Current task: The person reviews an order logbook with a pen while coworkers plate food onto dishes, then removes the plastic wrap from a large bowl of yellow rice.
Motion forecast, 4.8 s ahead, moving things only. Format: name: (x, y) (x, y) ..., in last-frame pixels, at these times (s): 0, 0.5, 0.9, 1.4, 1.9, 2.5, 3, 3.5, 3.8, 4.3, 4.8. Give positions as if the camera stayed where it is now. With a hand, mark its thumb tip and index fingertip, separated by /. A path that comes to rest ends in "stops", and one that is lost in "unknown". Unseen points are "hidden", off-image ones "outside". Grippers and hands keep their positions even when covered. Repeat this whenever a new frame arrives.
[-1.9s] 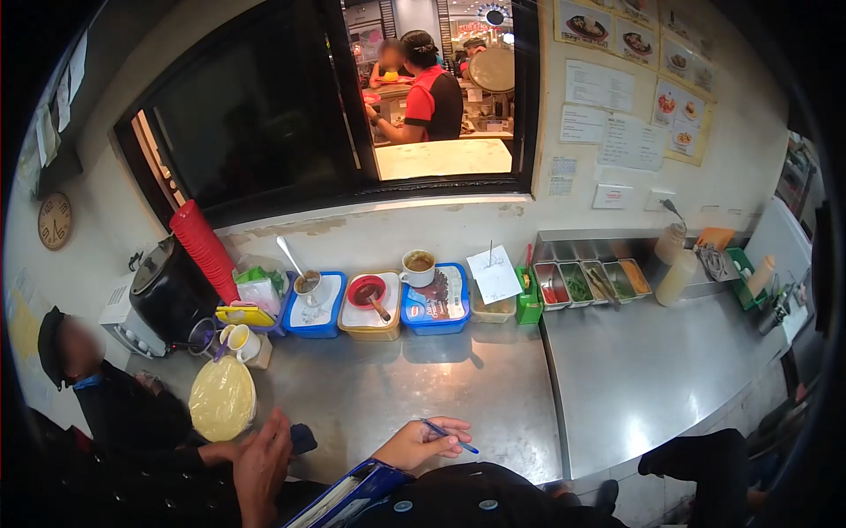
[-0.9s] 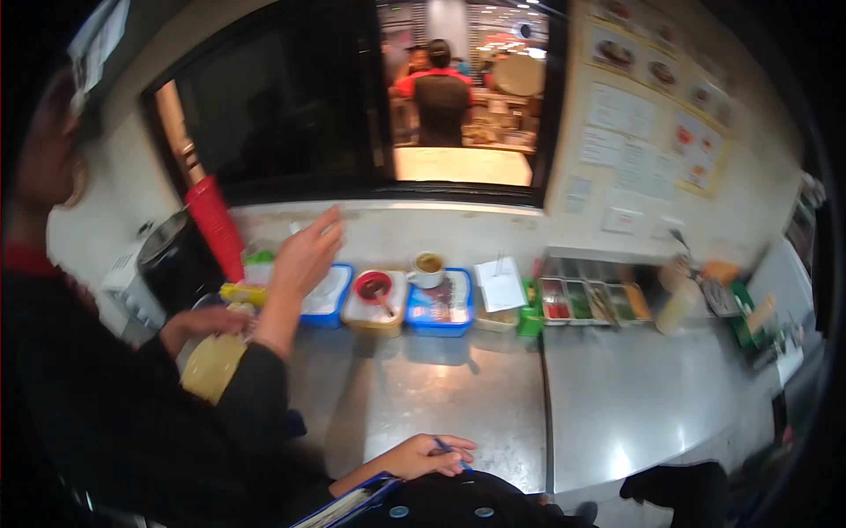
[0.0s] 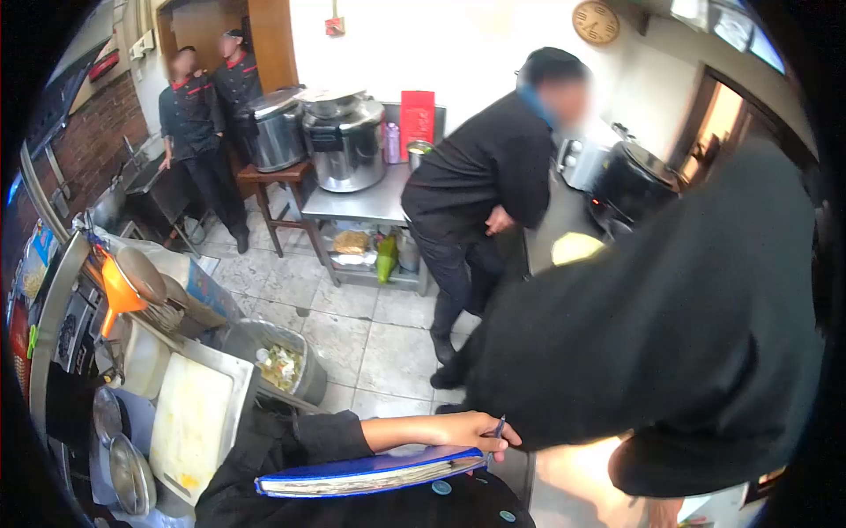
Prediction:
blue record logbook: (370, 475) (246, 307) (302, 239) (382, 244) (350, 233) hidden hidden (346, 233) (346, 233) hidden hidden
blue ballpoint pen: (500, 430) (336, 238) (316, 249) (304, 255) (298, 259) (289, 270) (316, 219) (375, 225) (437, 218) (482, 246) (409, 329)
left hand: (508, 442)/(513, 442) (338, 235)/(361, 242) (311, 223)/(318, 225) (299, 311)/(298, 315) (299, 253)/(300, 258) (290, 264)/(290, 269) (323, 214)/(321, 212) (382, 224)/(387, 224) (450, 212)/(446, 210) (501, 239)/(498, 239) (464, 296)/(451, 290)
right hand: (508, 421)/(500, 412) (373, 317)/(362, 315) (347, 245)/(341, 248) (394, 250)/(398, 253) (369, 235)/(375, 236) (368, 257)/(371, 258) (392, 250)/(395, 250) (383, 366)/(384, 369) (389, 386)/(391, 392) (478, 258)/(478, 262) (399, 316)/(401, 318)

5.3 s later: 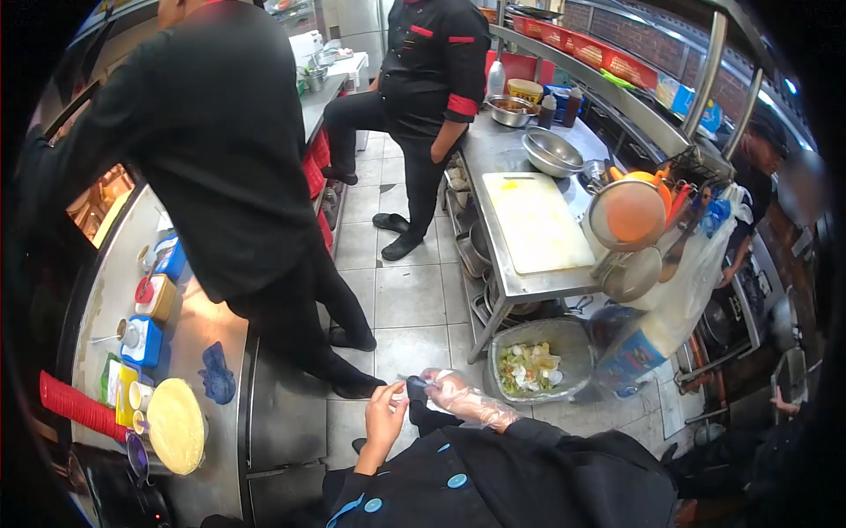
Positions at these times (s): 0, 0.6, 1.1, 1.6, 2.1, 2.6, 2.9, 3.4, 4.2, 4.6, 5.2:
blue ballpoint pen: (415, 383) (417, 309) (453, 225) (459, 183) (470, 169) (471, 169) (452, 159) hidden hidden hidden (326, 128)
small fried food piece: hidden hidden hidden hidden (557, 148) (563, 116) (501, 59) (415, 33) hidden hidden hidden
left hand: (408, 396)/(404, 384) (416, 327)/(412, 320) (446, 243)/(449, 237) (485, 139)/(488, 137) (552, 146)/(556, 149) (559, 116)/(560, 114) (499, 58)/(501, 58) (411, 37)/(411, 30) (388, 39)/(389, 33) (331, 151)/(329, 156) (334, 149)/(330, 147)
right hand: (430, 381)/(428, 377) (415, 309)/(419, 311) (457, 241)/(459, 245) (464, 207)/(466, 212) (465, 188)/(465, 193) (468, 188)/(469, 194) (447, 176)/(449, 182) (417, 182)/(420, 186) (395, 180)/(398, 183) unknown

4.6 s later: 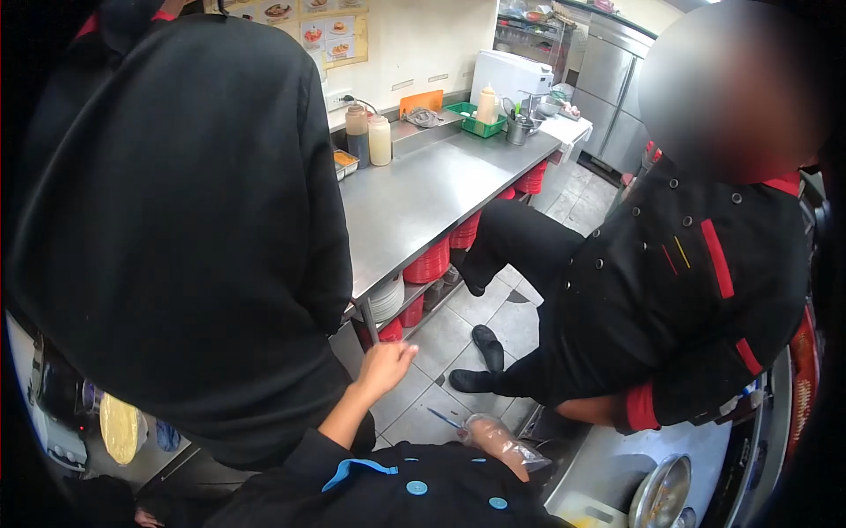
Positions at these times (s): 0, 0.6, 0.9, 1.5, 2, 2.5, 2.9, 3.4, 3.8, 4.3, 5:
blue ballpoint pen: hidden (445, 284) (410, 194) (257, 160) (248, 174) (271, 156) hidden hidden hidden hidden hidden
left hand: (413, 350)/(408, 349) (441, 312)/(440, 303) (403, 213)/(398, 208) (257, 168)/(254, 168) (247, 183)/(243, 183) (329, 175)/(332, 179) (418, 320)/(409, 303) (369, 439)/(360, 442) outside outside outside

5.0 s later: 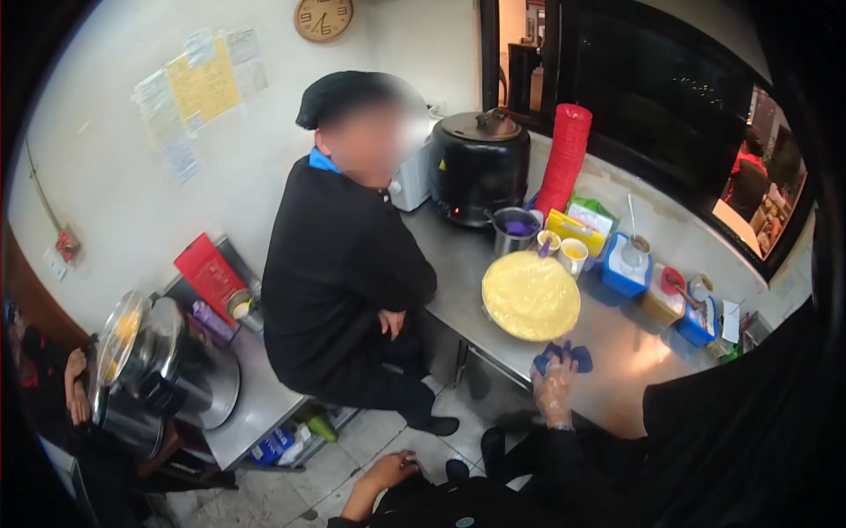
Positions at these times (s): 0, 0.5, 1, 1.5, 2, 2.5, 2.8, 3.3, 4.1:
blue cleaning cloth: (563, 359) (574, 405) (581, 344) (572, 318) (563, 322) (632, 328) (608, 303) (665, 389) (552, 371)
wrapped bowl of pale yellow mixture: (530, 296) (530, 296) (530, 296) (499, 290) (507, 285) stops
left hand: (417, 466)/(412, 451) (399, 401)/(403, 388) (476, 300)/(476, 299) (449, 275)/(458, 283) (467, 290)/(479, 300) (456, 328)/(456, 324) (460, 343)/(457, 336) (430, 362)/(430, 353) (484, 362)/(492, 342)
right hand: (539, 368)/(555, 351) (573, 397)/(580, 396) (587, 329)/(585, 327) (586, 300)/(591, 288) (554, 323)/(559, 307) (629, 313)/(638, 311) (597, 286)/(605, 285) (652, 352)/(657, 360) (552, 360)/(569, 350)

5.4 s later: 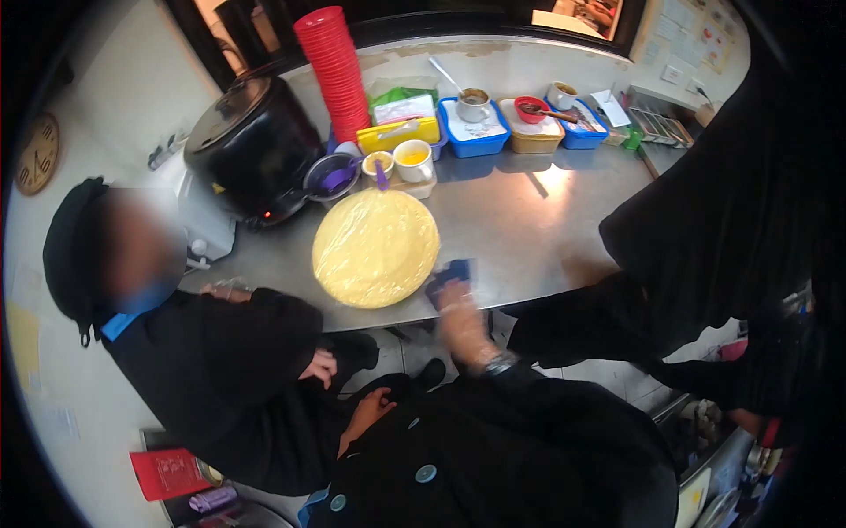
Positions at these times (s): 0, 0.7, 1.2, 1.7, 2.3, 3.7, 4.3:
blue cleaning cloth: (451, 281) (470, 251) (488, 222) (470, 209) stops
left hand: (395, 401)/(388, 385) (394, 436)/(385, 422) (396, 454)/(389, 439) (390, 462)/(383, 449) (441, 452)/(440, 433) (415, 465)/(411, 447) (421, 523)/(424, 522)
right hand: (453, 305)/(455, 284) (529, 341)/(529, 336) (498, 272)/(528, 231) (499, 399)/(498, 395) (527, 465)/(528, 461) (510, 445)/(510, 442) (448, 418)/(446, 416)

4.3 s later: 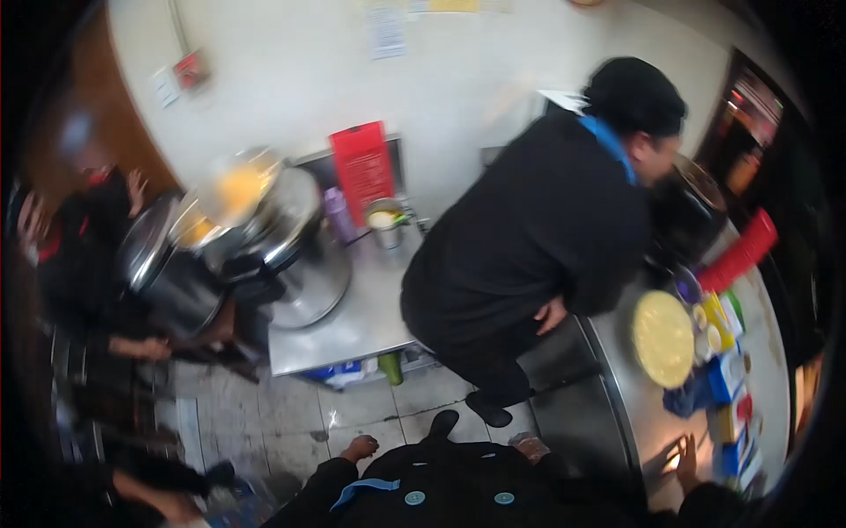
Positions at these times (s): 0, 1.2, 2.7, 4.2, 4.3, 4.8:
large steel bowl of yellow rice: (227, 198) (245, 211) (246, 218) (253, 214) stops
clear plastic wrap sheet: (225, 193) (225, 193) (222, 198) (244, 211) (243, 211) (256, 217)
left hand: (381, 442)/(379, 445) (182, 224)/(176, 211) (169, 218)/(166, 220) (172, 180)/(173, 186) (167, 181)/(170, 189) (180, 218)/(177, 224)
right hand: (510, 445)/(508, 443) (270, 203)/(275, 185) (261, 208)/(266, 212) (270, 161)/(270, 170) stops

